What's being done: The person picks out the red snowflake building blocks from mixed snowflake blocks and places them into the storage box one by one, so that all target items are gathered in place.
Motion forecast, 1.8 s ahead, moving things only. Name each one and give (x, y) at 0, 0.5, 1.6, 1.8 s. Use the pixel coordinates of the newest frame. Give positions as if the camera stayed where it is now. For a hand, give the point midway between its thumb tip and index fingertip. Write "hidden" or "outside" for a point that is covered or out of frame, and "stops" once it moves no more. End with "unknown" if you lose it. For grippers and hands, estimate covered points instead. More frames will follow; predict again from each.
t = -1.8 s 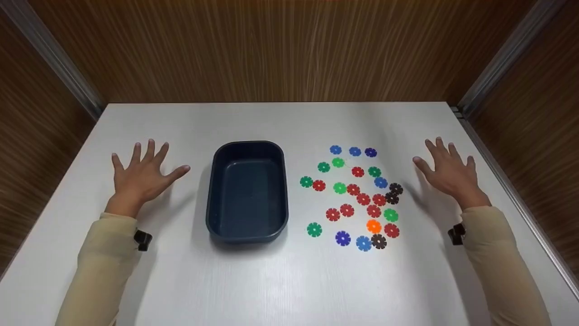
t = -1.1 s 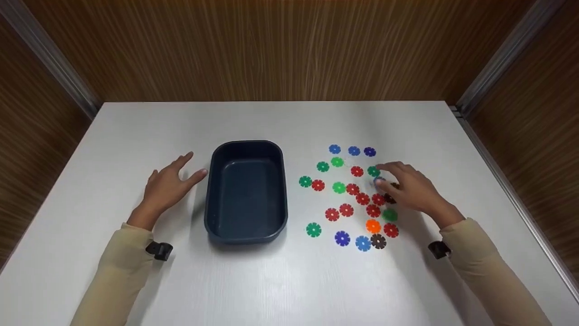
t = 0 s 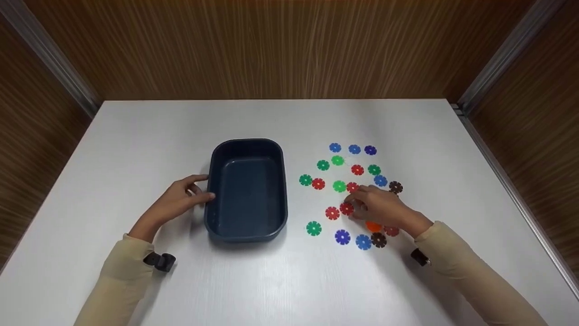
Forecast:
right hand: (352, 209) (352, 208) (351, 201) (349, 196)

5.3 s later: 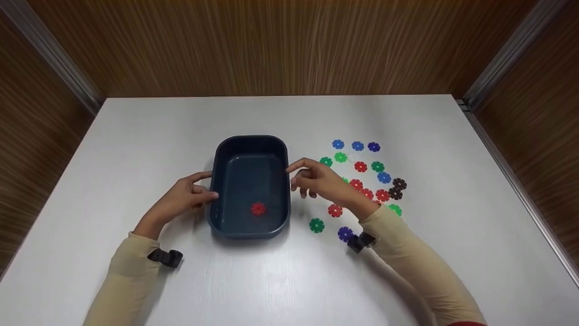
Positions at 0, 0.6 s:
right hand: (294, 175) (330, 188)

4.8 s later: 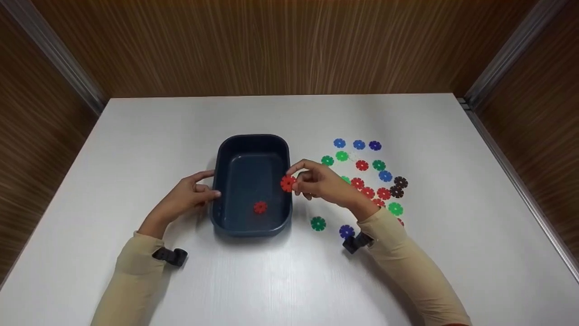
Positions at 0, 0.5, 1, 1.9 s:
red snowflake block: (289, 183) (272, 195) (269, 215) (269, 215)
right hand: (296, 179) (280, 191) (278, 196) (342, 179)

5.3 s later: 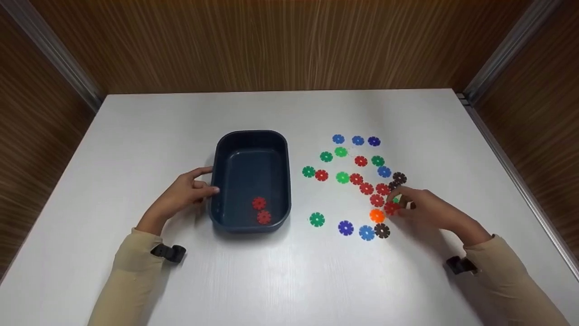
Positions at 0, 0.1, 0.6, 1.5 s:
red snowflake block: (391, 208) (388, 199) (356, 188) (306, 175)
right hand: (397, 206) (393, 199) (359, 188) (310, 173)

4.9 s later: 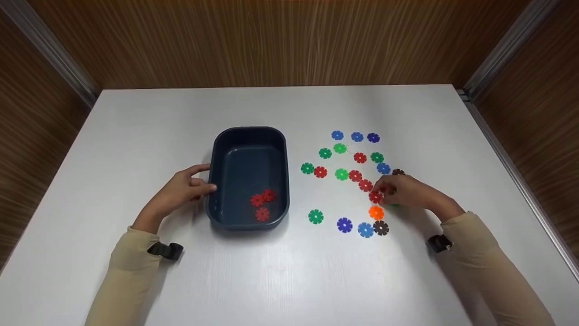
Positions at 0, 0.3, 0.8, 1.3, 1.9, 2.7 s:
red snowflake block: (375, 197) (375, 197) (375, 196) (376, 198) (370, 188) (335, 173)
right hand: (381, 196) (381, 195) (381, 195) (384, 195) (379, 186) (342, 169)

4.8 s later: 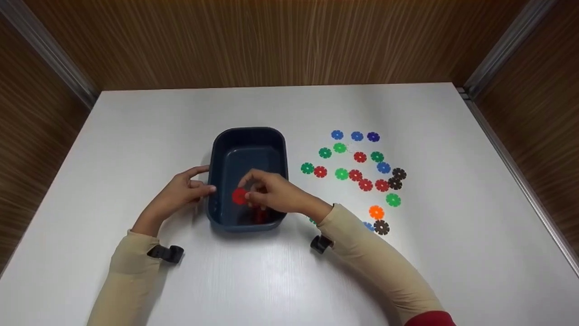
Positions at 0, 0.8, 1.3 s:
red snowflake block: (240, 197) (244, 214) (244, 214)
right hand: (248, 191) (261, 184) (310, 167)

